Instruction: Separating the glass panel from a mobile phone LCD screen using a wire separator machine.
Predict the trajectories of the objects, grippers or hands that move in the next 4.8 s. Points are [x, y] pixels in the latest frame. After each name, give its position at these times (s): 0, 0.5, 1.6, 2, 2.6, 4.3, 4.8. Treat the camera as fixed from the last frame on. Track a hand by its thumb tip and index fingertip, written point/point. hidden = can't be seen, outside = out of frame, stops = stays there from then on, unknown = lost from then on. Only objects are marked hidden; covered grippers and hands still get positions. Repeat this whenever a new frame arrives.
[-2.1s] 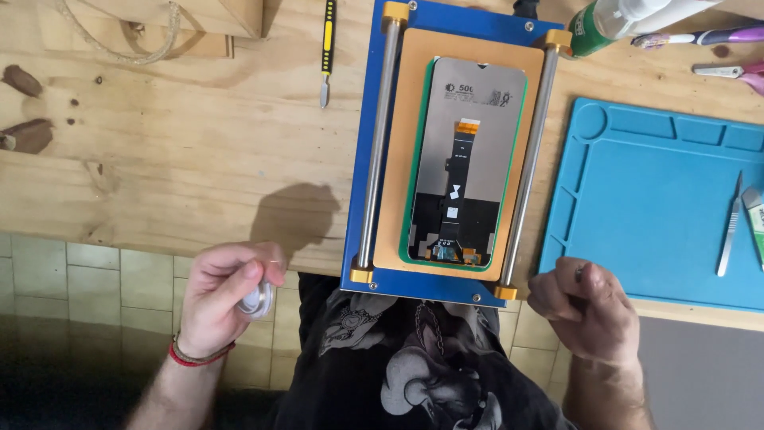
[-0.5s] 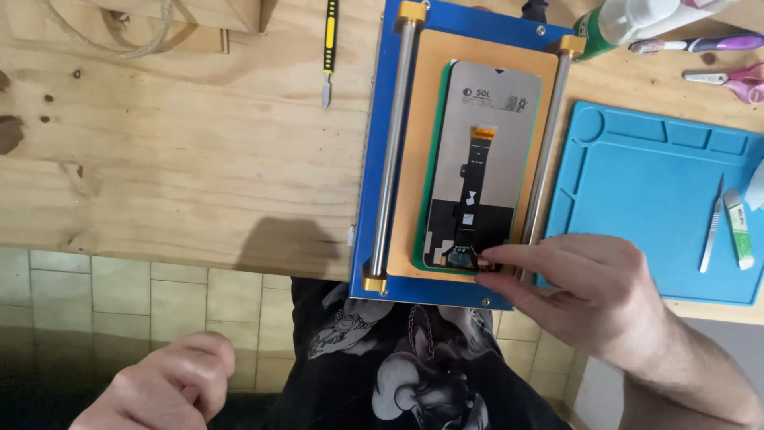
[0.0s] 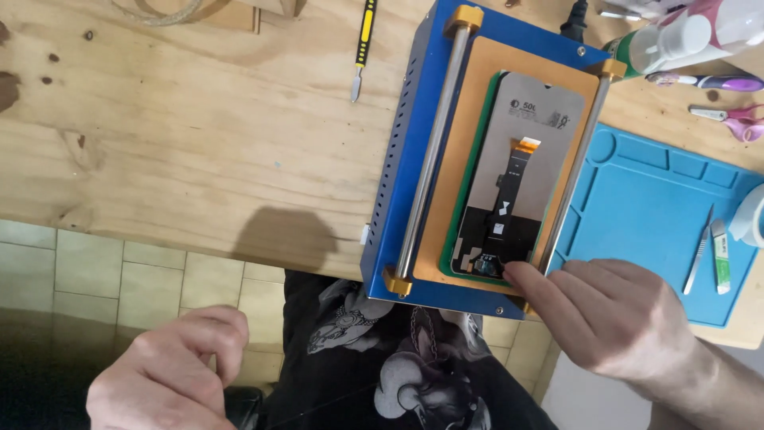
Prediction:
silver phone backlight assembly with flex cable: [516, 179] [521, 179] [613, 169] [542, 179] [544, 178] hidden hidden
left hand: outside outside outside/[239, 428] outside/[242, 424] outside/[244, 419] outside outside
right hand: [518, 280]/[519, 267] [526, 282]/[528, 265] [545, 288]/[561, 284] [541, 291]/[559, 281] [546, 290]/[569, 278] unknown

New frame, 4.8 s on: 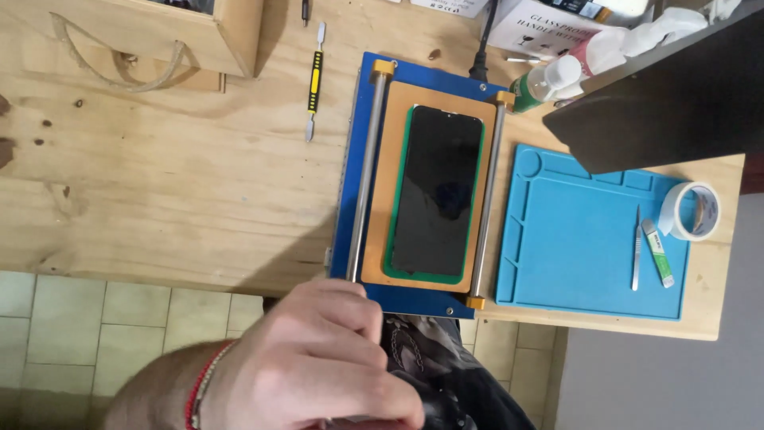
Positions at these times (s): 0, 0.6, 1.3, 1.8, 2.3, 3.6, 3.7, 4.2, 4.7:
silver phone backlight assembly with flex cable: hidden [634, 201] [581, 229] [558, 235] stops
small round spool of cutting wire: hidden hidden [548, 397] [552, 394] hidden [282, 126] [284, 117] [291, 112] [292, 118]
thin metal wire handle: hidden hidden hidden hidden hidden [606, 173] [604, 173] [610, 187] [610, 198]
left hand: [409, 424]/[406, 419] [492, 427]/outside [600, 413]/[576, 412] [593, 404]/[570, 408] [508, 410]/[490, 405] [328, 112]/[318, 141] [329, 103]/[321, 131] [332, 101]/[327, 124] [332, 106]/[323, 129]

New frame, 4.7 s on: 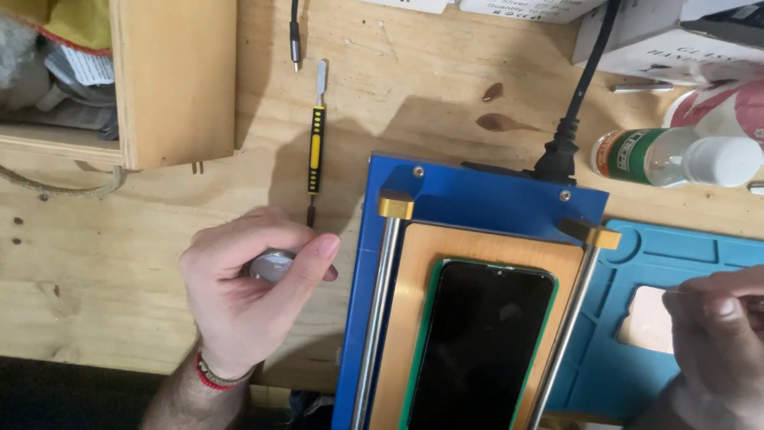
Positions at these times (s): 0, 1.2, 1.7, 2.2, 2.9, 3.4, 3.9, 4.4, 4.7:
small round spool of cutting wire: [272, 265] [268, 264] [276, 279] [282, 274] [265, 307] [298, 313] [254, 325] [297, 323] [251, 350]
thin metal wire handle: [758, 306] [692, 293] [672, 295] [647, 303] [642, 293] [625, 306] [633, 315] [608, 350] [620, 327]
left hand: [333, 235]/[321, 268] [332, 236]/[300, 262] [335, 258]/[306, 288] [342, 252]/[312, 281] [317, 289]/[296, 320] [354, 289]/[330, 325] [306, 301]/[297, 334] [353, 304]/[339, 337] [301, 327]/[295, 360]
right hand: [714, 295]/[699, 279] [638, 284]/[654, 295] [621, 289]/[640, 301] [605, 302]/[622, 315] [598, 289]/[608, 309] [586, 296]/[590, 314] [591, 305]/[597, 327] [576, 338]/[583, 359] [582, 320]/[589, 340]

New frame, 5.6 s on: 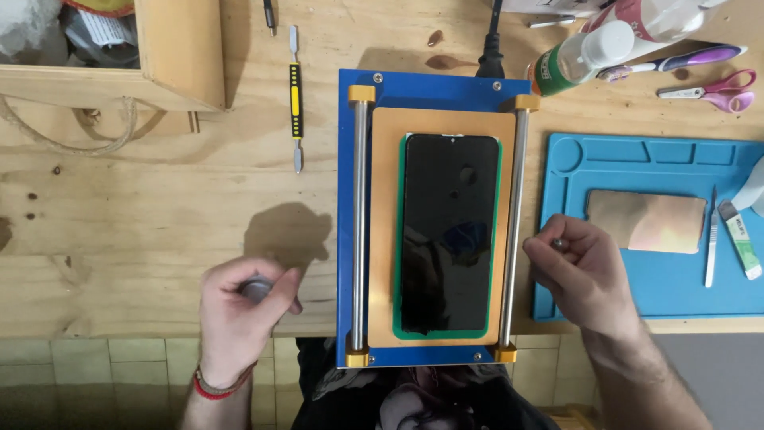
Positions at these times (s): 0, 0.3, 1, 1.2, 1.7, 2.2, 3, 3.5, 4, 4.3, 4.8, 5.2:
small round spool of cutting wire: [255, 289] [248, 312] [265, 305] [247, 337] [266, 324] [265, 334] [274, 326] [253, 356] [252, 352] [285, 337] [240, 358] [220, 365]
thin metal wire handle: [559, 244] [556, 247] [558, 284] [553, 272] [544, 305] [559, 298] [545, 331] [551, 302] [534, 323] [541, 340] [564, 316] [587, 326]
left hand: [300, 272]/[296, 300] [289, 294]/[290, 320] [310, 288]/[305, 314] [291, 321]/[285, 351] [311, 307]/[303, 333] [310, 317]/[299, 351] [321, 309]/[303, 341] [297, 338]/[287, 368] [298, 335]/[285, 365] [333, 323]/[318, 349] [285, 340]/[268, 373] [266, 341]/[258, 370]
right hand: [531, 243]/[538, 261] [529, 246]/[538, 261] [532, 281]/[541, 297] [527, 274]/[536, 287] [528, 306]/[533, 313] [537, 296]/[540, 307] [528, 329]/[533, 336] [529, 302]/[537, 315] [517, 323]/[522, 332] [523, 337]/[529, 348] [540, 314]/[548, 326] [562, 322]/[569, 338]

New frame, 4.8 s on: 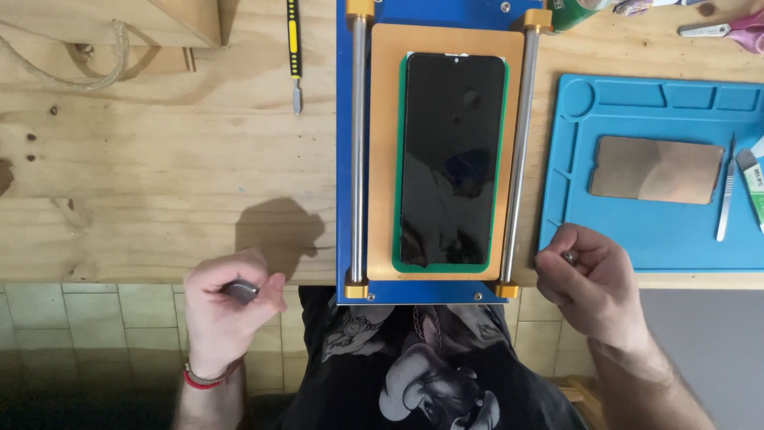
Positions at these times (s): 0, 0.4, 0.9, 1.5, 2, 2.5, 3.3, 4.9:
black cracked LCD panel: [451, 159] [451, 159] [451, 159] [451, 159] [451, 159] [452, 161] [464, 171] [749, 157]
small round spool of cutting wire: [240, 289] [218, 290] [201, 299] [249, 281] hidden hidden hidden hidden
thin metal wire handle: [568, 257] [592, 263] [584, 271] [627, 293] [590, 292] hidden hidden hidden
left hand: [285, 275]/[268, 305] [265, 270]/[257, 299] [241, 276]/[236, 303] [294, 267]/[285, 293] [187, 400]/[202, 391] [171, 394]/[187, 392] [178, 387]/[193, 383] outside
right hand: [544, 256]/[551, 268] [566, 260]/[573, 276] [559, 269]/[565, 282] [601, 288]/[606, 307] [520, 282]/[534, 268] [482, 282]/[485, 255] [512, 286]/[514, 276] outside

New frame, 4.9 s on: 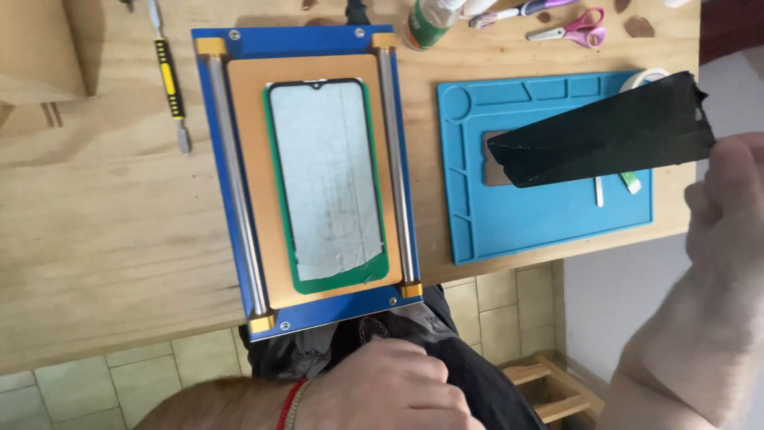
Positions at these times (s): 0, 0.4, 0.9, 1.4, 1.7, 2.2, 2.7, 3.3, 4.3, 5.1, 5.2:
black cracked LCD panel: [603, 134] [554, 152] [547, 157] [541, 152] [538, 150] [542, 148] [535, 134] [536, 137] [543, 145] [535, 152] [535, 152]
small round spool of cutting wire: hidden [515, 380] [531, 367] [533, 368] [530, 366] [524, 370] [519, 360] [519, 359] [518, 363] stops
thin metal wire handle: hidden [661, 181] [638, 193] [634, 189] [634, 193] hidden hidden hidden hidden hidden hidden
left hand: outside/[473, 427] [535, 417]/[535, 378] [565, 394]/[550, 369] [569, 393]/[552, 366] [565, 393]/[549, 365] [554, 397]/[548, 366] [545, 388]/[546, 358] [545, 391]/[547, 357] [539, 395]/[545, 359] stops
right hand: [732, 144]/[721, 158] [634, 160]/[637, 176] [615, 171]/[621, 189] [609, 168]/[603, 163] [609, 171]/[603, 163] [547, 181]/[579, 141] [547, 175]/[579, 144] [550, 179]/[582, 144] [569, 176]/[584, 148] [557, 186]/[572, 153] [552, 186]/[573, 154]

